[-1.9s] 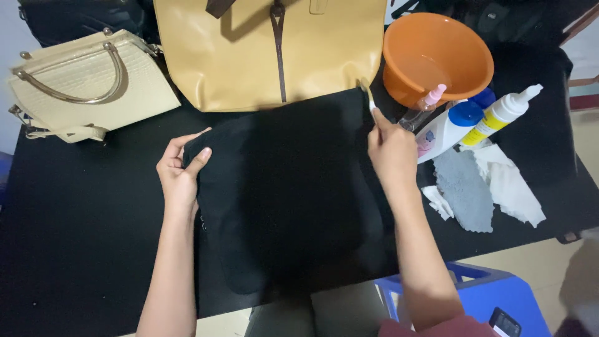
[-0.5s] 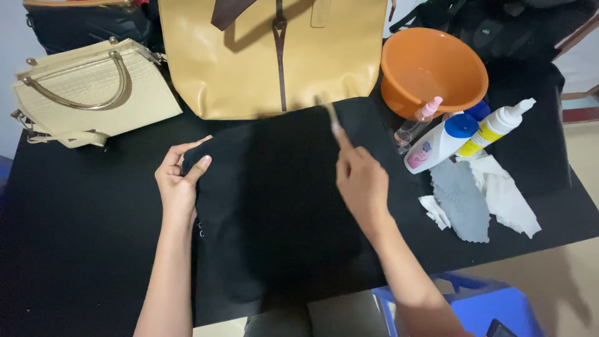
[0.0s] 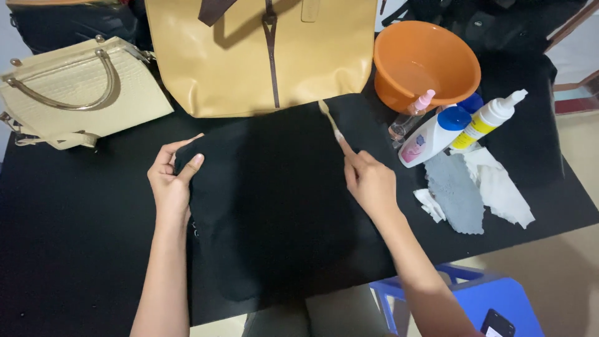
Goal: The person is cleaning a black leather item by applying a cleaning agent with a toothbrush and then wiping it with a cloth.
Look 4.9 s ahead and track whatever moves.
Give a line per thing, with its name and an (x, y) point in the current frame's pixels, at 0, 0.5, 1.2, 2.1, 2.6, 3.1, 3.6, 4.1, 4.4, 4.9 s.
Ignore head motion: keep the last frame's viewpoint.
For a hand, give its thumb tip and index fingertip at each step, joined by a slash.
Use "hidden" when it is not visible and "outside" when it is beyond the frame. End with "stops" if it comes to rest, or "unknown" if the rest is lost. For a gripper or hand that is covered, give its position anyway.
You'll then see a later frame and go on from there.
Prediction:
toothbrush: (337, 133) (377, 134) (383, 149) (367, 168) (365, 169) (377, 155) (391, 171) (403, 192) (408, 177) (390, 166)
left hand: (204, 154)/(193, 142) (200, 155)/(190, 143) (197, 153)/(188, 139) (198, 152)/(194, 139) (193, 150)/(191, 137) (194, 151)/(191, 138) (191, 151)/(189, 139) (192, 152)/(190, 140) (196, 154)/(194, 142) (191, 152)/(188, 140)
right hand: (349, 160)/(341, 142) (377, 164)/(374, 154) (391, 181)/(384, 156) (381, 194)/(369, 176) (379, 194)/(367, 177) (384, 184)/(377, 161) (401, 199)/(392, 175) (415, 224)/(404, 203) (416, 205)/(412, 182) (400, 195)/(391, 175)

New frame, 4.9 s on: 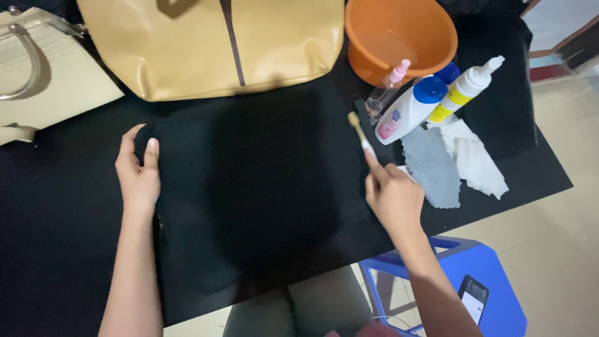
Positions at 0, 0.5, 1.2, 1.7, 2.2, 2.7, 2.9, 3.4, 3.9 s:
toothbrush: (365, 143) (320, 103) (270, 126) (280, 130) (199, 152) (181, 192) (195, 178) (194, 202) (204, 241)
left hand: (147, 139)/(143, 126) (139, 135)/(135, 118) (140, 134)/(139, 122) (139, 134)/(135, 120) (132, 136)/(149, 143) (133, 140)/(141, 155) (130, 131)/(145, 138) stops
right hand: (376, 173)/(367, 152) (331, 136)/(325, 108) (289, 153)/(274, 136) (298, 158)/(284, 136) (218, 182)/(211, 161) (212, 217)/(217, 215) (214, 206)/(220, 204) (223, 224)/(231, 224) (235, 248)/(221, 241)

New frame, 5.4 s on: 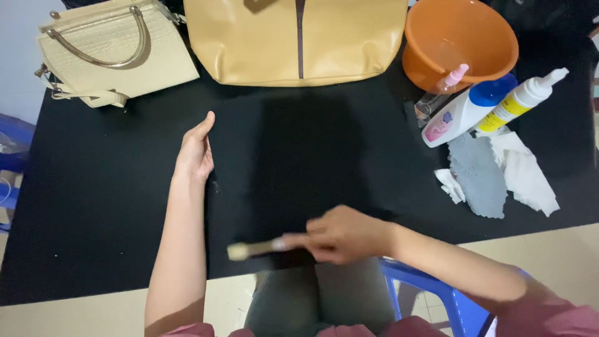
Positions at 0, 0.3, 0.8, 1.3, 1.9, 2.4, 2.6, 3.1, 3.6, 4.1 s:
toothbrush: (278, 244) (277, 261) (303, 260) (335, 262) (350, 254) (370, 245) (421, 230) (377, 230) (361, 227) (394, 213)
left hand: (215, 111)/(222, 114) (212, 114)/(220, 114) (207, 114)/(218, 128) (243, 230)/(233, 244) (232, 224)/(224, 216) (232, 223)/(229, 225) (229, 225)/(230, 217) (231, 224)/(231, 226) (227, 222)/(231, 226) (231, 216)/(221, 214)
right hand: (309, 253)/(290, 246) (306, 273)/(283, 257) (323, 286)/(314, 262) (350, 289)/(344, 271) (363, 280)/(358, 262) (383, 273)/(376, 256) (431, 263)/(432, 242) (393, 265)/(388, 261) (372, 258)/(371, 236) (404, 241)/(399, 228)

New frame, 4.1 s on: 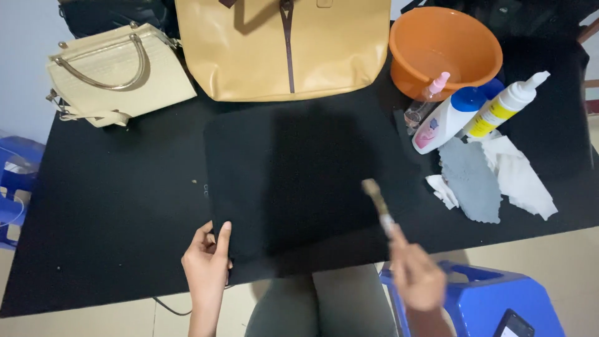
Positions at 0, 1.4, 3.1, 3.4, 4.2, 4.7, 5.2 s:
toothbrush: (386, 220) (416, 211) (410, 216) (409, 218) (441, 207) (371, 219) (359, 221)
left hand: (226, 226)/(217, 224) (222, 227)/(222, 224) outside outside/(3, 77) unknown
right hand: (397, 248)/(391, 234) (423, 240)/(423, 223) (418, 245)/(418, 227) (419, 243)/(416, 226) (445, 236)/(448, 220) (381, 246)/(378, 224) (369, 250)/(364, 227)

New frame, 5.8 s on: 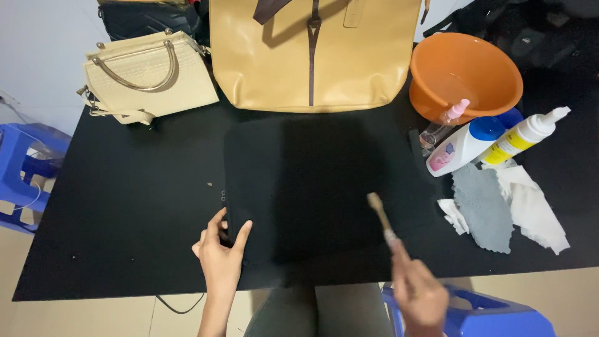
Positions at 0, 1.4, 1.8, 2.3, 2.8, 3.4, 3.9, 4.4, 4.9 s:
toothbrush: (388, 233) (361, 186) (356, 155) (258, 142) (285, 135) (273, 139) (305, 135) (306, 134) (290, 138)
left hand: (249, 225)/(228, 210) (246, 202)/(224, 203) (248, 201)/(228, 208) (236, 134)/(221, 126) (241, 140)/(221, 112) (241, 139)/(231, 120) (242, 138)/(234, 120) stops
right hand: (398, 259)/(397, 240) (370, 208)/(364, 200) (363, 176)/(358, 161) (274, 169)/(262, 144) (290, 161)/(287, 137) (279, 167)/(275, 139) (307, 161)/(308, 138) (312, 160)/(309, 134) (304, 166)/(294, 143)

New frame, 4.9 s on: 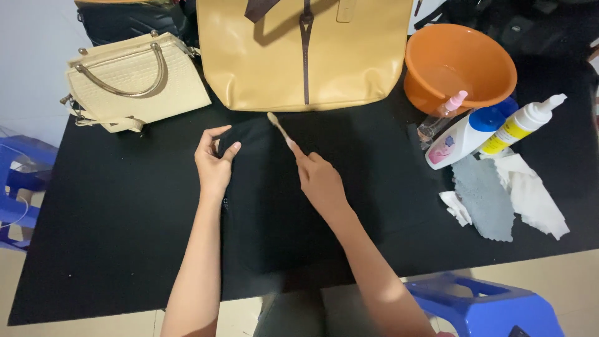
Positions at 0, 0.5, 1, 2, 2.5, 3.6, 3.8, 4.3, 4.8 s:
toothbrush: (288, 139) (317, 136) (352, 134) (344, 133) (373, 122) (370, 123) (402, 115) (392, 141) (408, 170)
left hand: (240, 143)/(231, 128) (239, 145)/(230, 130) (260, 131)/(250, 111) (308, 131)/(303, 115) (309, 129)/(307, 118) (311, 125)/(309, 122) (313, 126)/(311, 122) (311, 133)/(304, 118) (304, 138)/(269, 97)
right hand: (303, 168)/(293, 144) (328, 161)/(320, 138) (361, 153)/(356, 135) (353, 158)/(345, 141) (379, 149)/(375, 127) (376, 145)/(371, 127) (402, 137)/(401, 122) (402, 165)/(396, 146) (416, 200)/(410, 177)

